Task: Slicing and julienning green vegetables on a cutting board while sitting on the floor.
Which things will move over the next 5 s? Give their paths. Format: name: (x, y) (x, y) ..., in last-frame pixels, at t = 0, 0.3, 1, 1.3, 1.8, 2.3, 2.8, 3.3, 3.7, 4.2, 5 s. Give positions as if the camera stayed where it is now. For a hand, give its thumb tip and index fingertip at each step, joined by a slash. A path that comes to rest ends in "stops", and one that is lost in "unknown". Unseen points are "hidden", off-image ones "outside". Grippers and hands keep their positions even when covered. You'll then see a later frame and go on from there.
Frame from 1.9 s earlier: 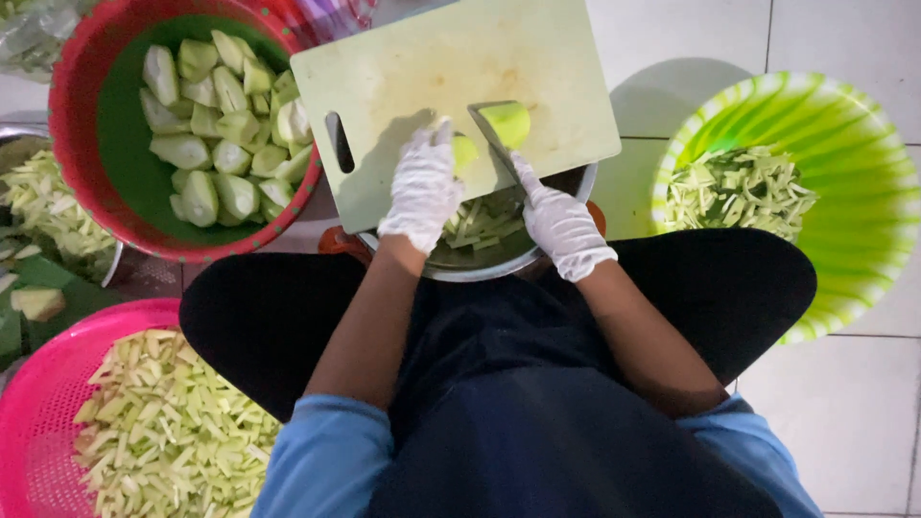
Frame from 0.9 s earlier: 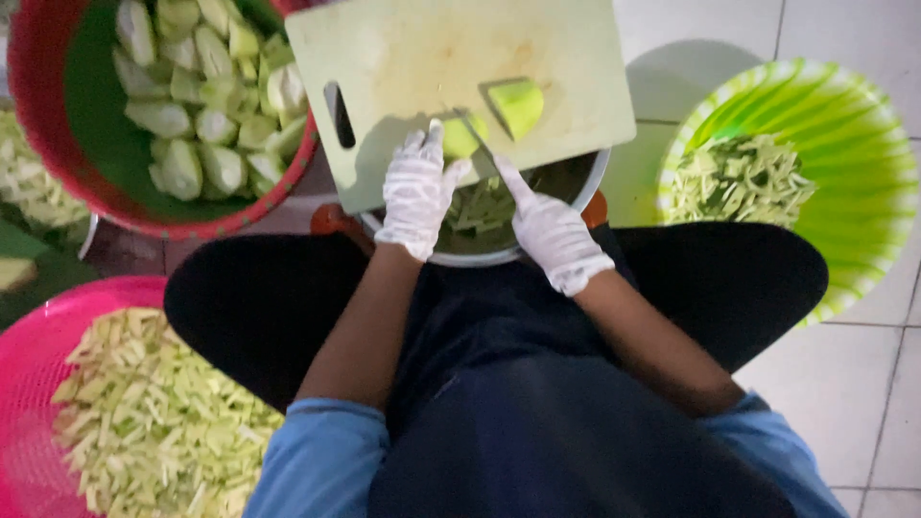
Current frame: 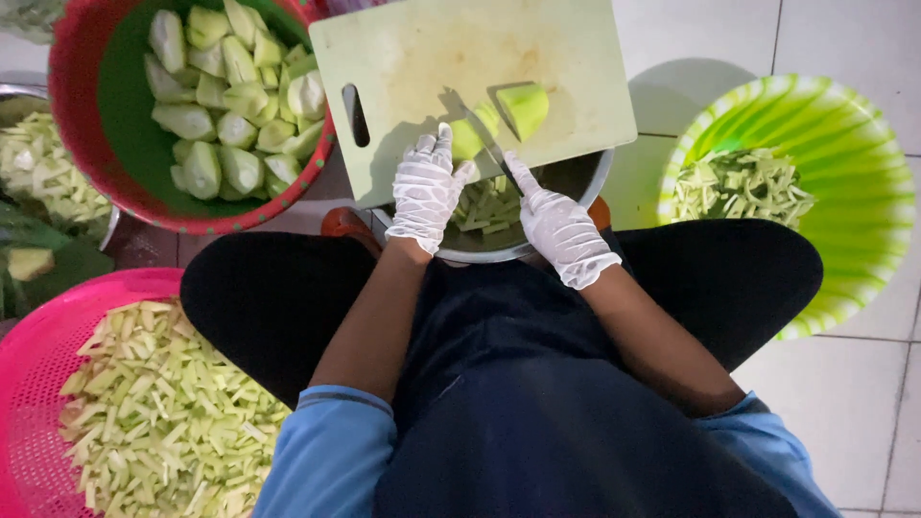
kitchen knife: (494, 147) (486, 150) (489, 150) (483, 145) (495, 144) (485, 158) (480, 160) (479, 161) (474, 160) (476, 148) (467, 160)
peeled green chayote piece: (466, 137) (465, 139) (464, 145) (456, 136) (465, 149) (460, 150) (460, 154) (459, 153) (458, 153) (457, 147) (449, 151)
left hand: (472, 167)/(444, 131) (470, 169)/(443, 132) (475, 166)/(445, 126) (471, 148)/(447, 121) (473, 173)/(451, 134) (469, 176)/(452, 135) (468, 176)/(449, 140) (462, 178)/(450, 141) (462, 178)/(452, 148) (464, 175)/(452, 154) (458, 178)/(442, 159)
right hand: (525, 207)/(511, 161) (525, 208)/(505, 154) (525, 195)/(504, 152) (521, 202)/(499, 154) (520, 199)/(507, 150) (515, 213)/(498, 162) (509, 209)/(493, 164) (508, 207)/(493, 158) (506, 213)/(485, 161) (503, 200)/(488, 157) (498, 210)/(481, 164)

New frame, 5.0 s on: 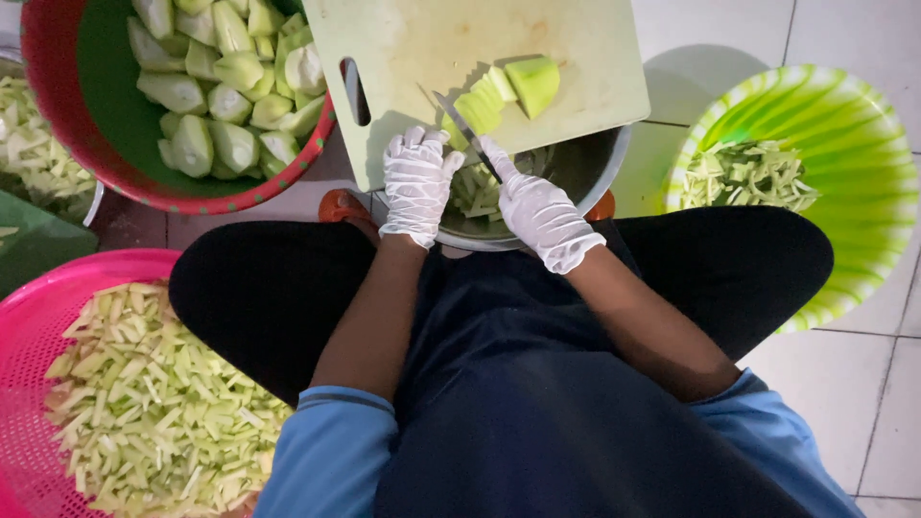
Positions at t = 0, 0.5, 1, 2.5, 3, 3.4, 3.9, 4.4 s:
kitchen knife: (473, 141) (466, 169) (483, 136) (483, 139) (478, 168) (469, 154) (509, 164) (508, 161)
peeled green chayote piece: (453, 132) (440, 138) (447, 142) (485, 192) (473, 171) (481, 200) hidden hidden
stack of chayote slices: (472, 117) (472, 117) (472, 117) (472, 117) (472, 117) (472, 117) (467, 113) (450, 118)
left hand: (462, 160)/(446, 141) (452, 150)/(431, 130) (452, 136)/(442, 134) (468, 180)/(473, 174) (458, 163)/(469, 150) (473, 177)/(474, 184) (466, 136)/(440, 88) (445, 132)/(434, 94)
right hand: (506, 193)/(488, 146) (488, 209)/(475, 176) (507, 184)/(490, 138) (522, 195)/(518, 154) (514, 211)/(506, 170) (512, 203)/(505, 163) (532, 198)/(525, 157) (530, 195)/(525, 154)

